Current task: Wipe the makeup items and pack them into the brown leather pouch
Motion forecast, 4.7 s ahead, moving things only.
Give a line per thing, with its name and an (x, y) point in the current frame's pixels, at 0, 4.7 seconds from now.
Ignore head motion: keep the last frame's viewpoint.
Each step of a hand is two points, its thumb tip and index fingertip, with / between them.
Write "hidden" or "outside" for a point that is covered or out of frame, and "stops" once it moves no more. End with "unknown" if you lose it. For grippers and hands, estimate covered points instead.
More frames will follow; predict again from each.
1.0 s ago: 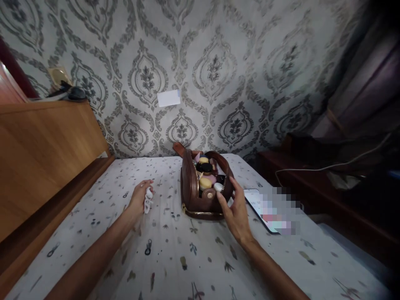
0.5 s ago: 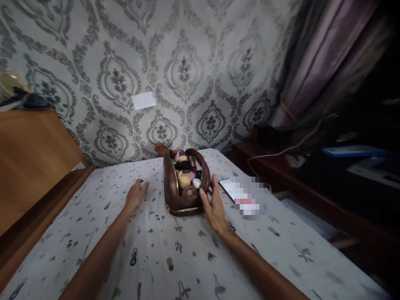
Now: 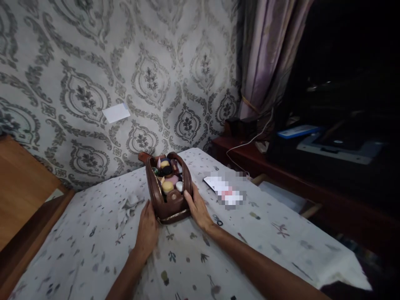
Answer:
brown leather pouch: (169, 188) (178, 193)
left hand: (154, 216)/(154, 199) (152, 152)/(155, 153)
right hand: (185, 190)/(187, 177) (161, 148)/(160, 150)

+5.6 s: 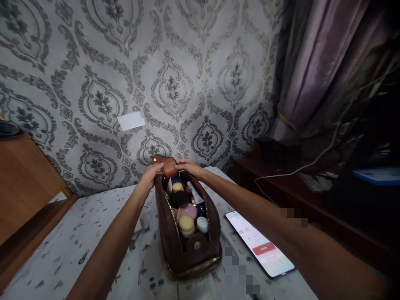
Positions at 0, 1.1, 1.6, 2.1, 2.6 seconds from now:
right hand: (172, 164)/(175, 166) (173, 166)/(176, 168) (180, 171)/(177, 167) (191, 183)/(185, 177) (194, 192)/(191, 184)

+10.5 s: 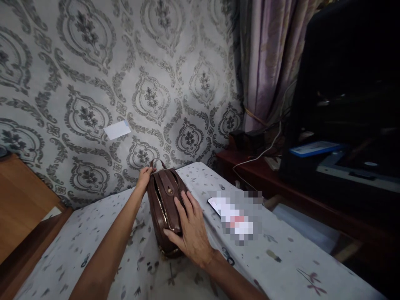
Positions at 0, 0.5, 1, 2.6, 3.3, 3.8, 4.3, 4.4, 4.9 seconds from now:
left hand: (154, 167)/(155, 167) (165, 164)/(164, 167) (166, 164)/(165, 166) (153, 165)/(154, 167) (154, 165)/(155, 170) (166, 162)/(165, 167) unknown
right hand: (165, 226)/(174, 198) (166, 228)/(174, 199) (166, 228)/(174, 199) (168, 226)/(164, 209) stops

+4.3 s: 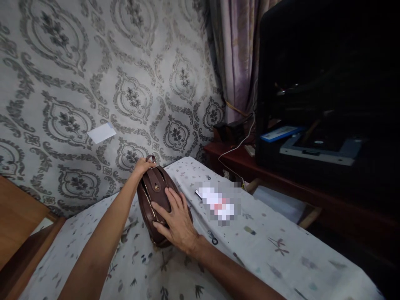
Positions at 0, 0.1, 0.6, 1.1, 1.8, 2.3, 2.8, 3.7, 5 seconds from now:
right hand: (155, 221)/(151, 203) (155, 222)/(151, 203) (156, 220)/(152, 202) (155, 219)/(151, 204) (155, 218)/(150, 200) (157, 219)/(151, 203) (155, 220)/(153, 199) (150, 217)/(158, 188) (155, 215)/(149, 201)

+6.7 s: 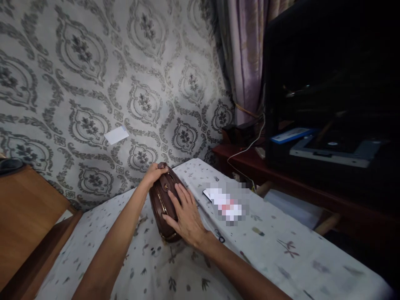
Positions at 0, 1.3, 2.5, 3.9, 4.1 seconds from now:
right hand: (165, 212)/(168, 192) (165, 214)/(160, 201) (164, 214)/(160, 200) (164, 214)/(161, 198) (165, 214)/(169, 190)

